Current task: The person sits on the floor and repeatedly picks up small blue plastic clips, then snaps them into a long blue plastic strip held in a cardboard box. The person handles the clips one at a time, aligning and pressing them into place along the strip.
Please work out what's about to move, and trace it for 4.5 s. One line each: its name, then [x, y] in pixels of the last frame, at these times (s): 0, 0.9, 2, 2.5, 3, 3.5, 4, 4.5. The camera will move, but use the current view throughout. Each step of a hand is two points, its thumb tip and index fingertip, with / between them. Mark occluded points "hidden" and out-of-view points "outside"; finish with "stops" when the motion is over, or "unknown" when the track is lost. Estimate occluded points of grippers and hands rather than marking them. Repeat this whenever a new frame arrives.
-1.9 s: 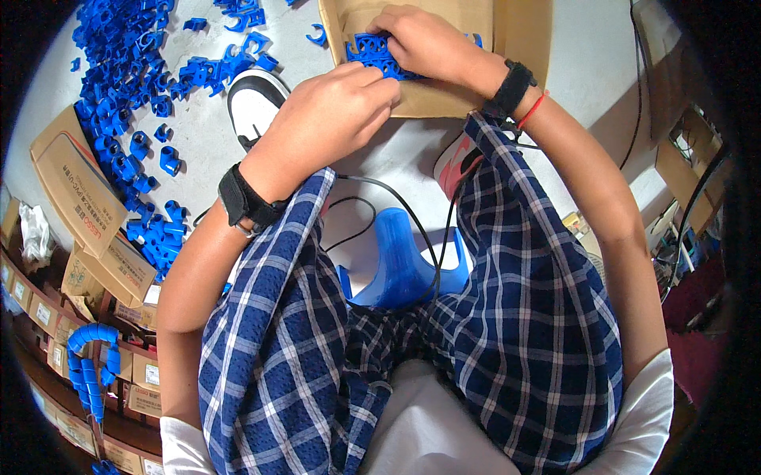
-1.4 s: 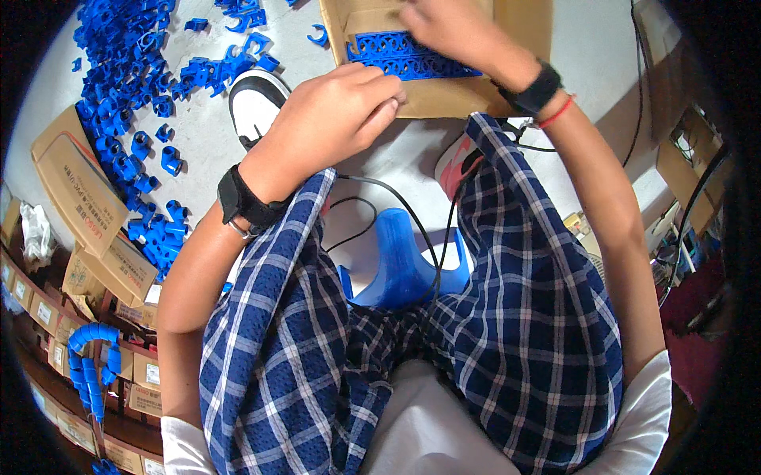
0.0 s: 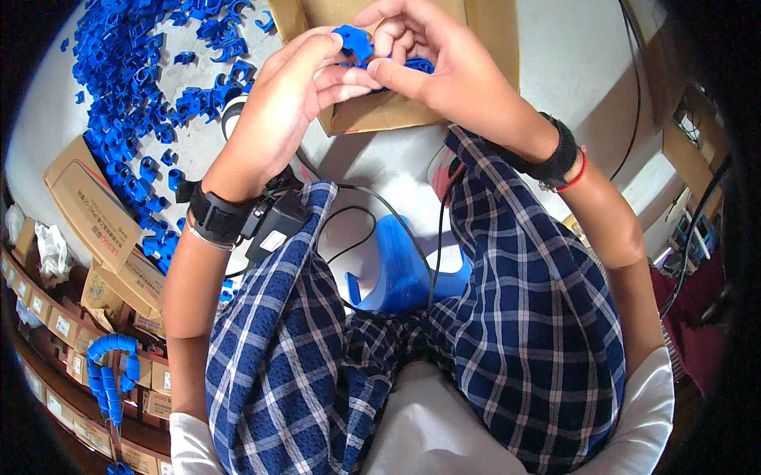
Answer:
small blue plastic clip: [353, 44] [323, 83] [400, 41] [404, 43] [407, 44] hidden hidden hidden
left hand: [335, 33]/[365, 36] [317, 32]/[351, 61] [366, 132]/[377, 117] stops
right hand: [366, 69]/[356, 38] [344, 82]/[335, 62] [409, 26]/[419, 27] [413, 27]/[426, 29] [417, 28]/[428, 30] [415, 30]/[427, 31] [416, 29]/[426, 31] [411, 32]/[417, 32]

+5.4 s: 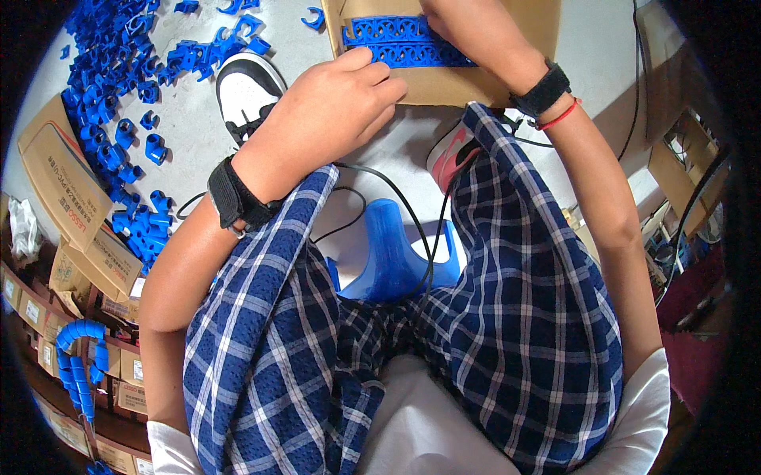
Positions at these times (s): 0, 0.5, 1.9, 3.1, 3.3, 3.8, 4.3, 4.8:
handful of blue plastic clips: hidden hidden hidden hidden hidden outside outside [212, 9]
left hand: [381, 107]/[394, 91] [382, 107]/[395, 91] [384, 107]/[397, 92] [393, 100]/[411, 89] outside [259, 3]/outside [255, 2]/outside [190, 1]/outside
right hand: [437, 9]/[442, 13] [441, 12]/[444, 17] [434, 16]/[434, 18] [389, 27]/[369, 13] outside outside outside outside

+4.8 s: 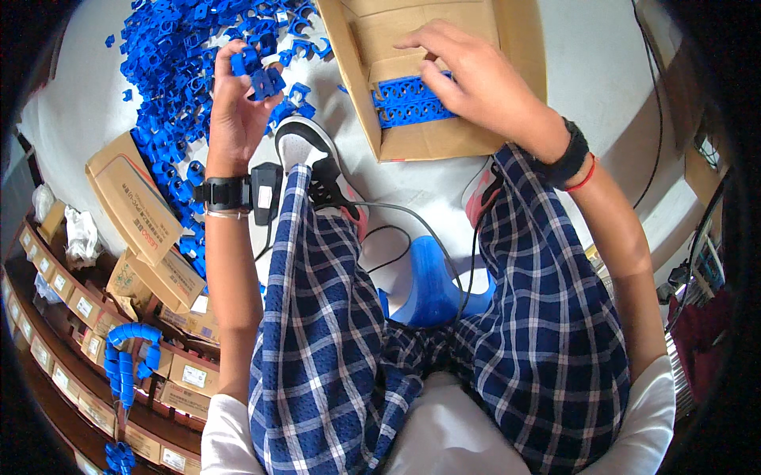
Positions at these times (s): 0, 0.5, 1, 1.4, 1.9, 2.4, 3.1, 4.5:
handful of blue plastic clips: [265, 82] [323, 104] [364, 109] [402, 141] stops
small blue plastic clip: [245, 62] [360, 61] [500, 20] [490, 62] [472, 64] [462, 68] [464, 76] [461, 79]
left hand: [246, 77]/[239, 47] [275, 96]/[329, 61] [385, 88]/[392, 98] [425, 139]/[422, 140] stops
right hand: [426, 63]/[404, 42] [361, 82]/[339, 53] [502, 25]/[494, 13] [487, 72]/[485, 50] [478, 60]/[476, 52] [468, 61]/[472, 61] [465, 69]/[468, 63] [469, 71]/[467, 67]

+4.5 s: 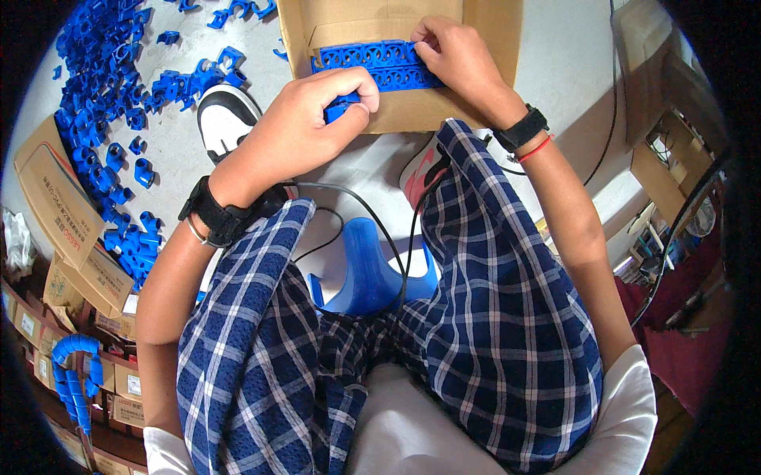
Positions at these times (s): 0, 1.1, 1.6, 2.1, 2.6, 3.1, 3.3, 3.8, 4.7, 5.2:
handful of blue plastic clips: [340, 108] hidden [340, 107] [340, 107] [340, 108] [338, 108] [338, 108] [339, 115] [341, 125] [338, 110]
right hand: [422, 42]/[420, 39] [417, 44]/[414, 37] [417, 50]/[411, 40] [411, 62]/[383, 39] [403, 66]/[372, 32] [392, 72]/[362, 38] [392, 70]/[360, 36] [381, 73]/[364, 48] [356, 64]/[346, 47] [386, 67]/[384, 46]

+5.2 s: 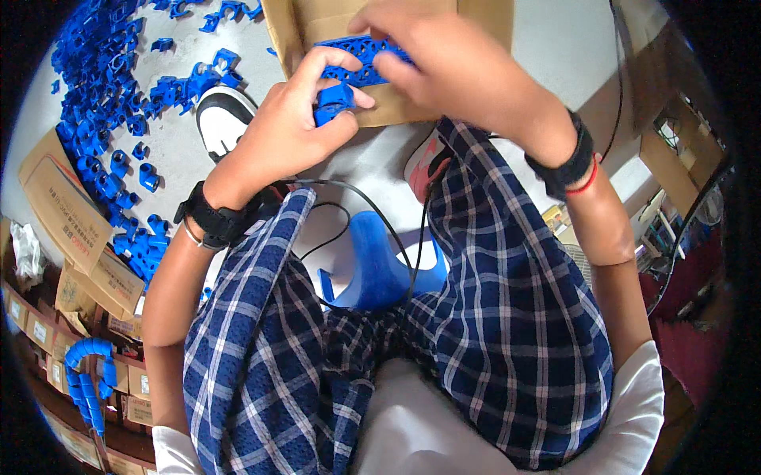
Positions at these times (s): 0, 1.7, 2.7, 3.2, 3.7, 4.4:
left hand: [347, 117]/[352, 73] [371, 92]/[378, 94] [364, 91]/[371, 98] stops
right hand: [378, 58]/[375, 37] [442, 37]/[443, 20] [439, 34]/[446, 34] [437, 32]/[444, 32] [442, 34]/[442, 31] [440, 31]/[439, 26]

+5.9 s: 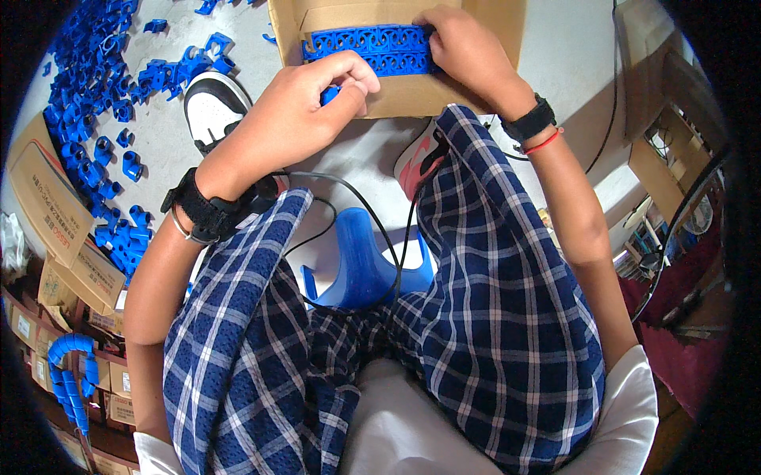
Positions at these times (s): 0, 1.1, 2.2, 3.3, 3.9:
handful of blue plastic clips: [329, 95] [329, 96] [324, 119] [325, 106] [333, 110]
small blue plastic clip: hidden hidden [355, 96] [441, 36] [452, 39]
left hand: [361, 84]/[369, 89] [356, 87]/[363, 95] [338, 45]/[367, 82] [368, 96]/[378, 85] [365, 104]/[380, 96]
right hand: [433, 34]/[421, 23] [424, 46]/[395, 22] [357, 123]/[361, 85] [457, 36]/[465, 34] [464, 32]/[475, 36]

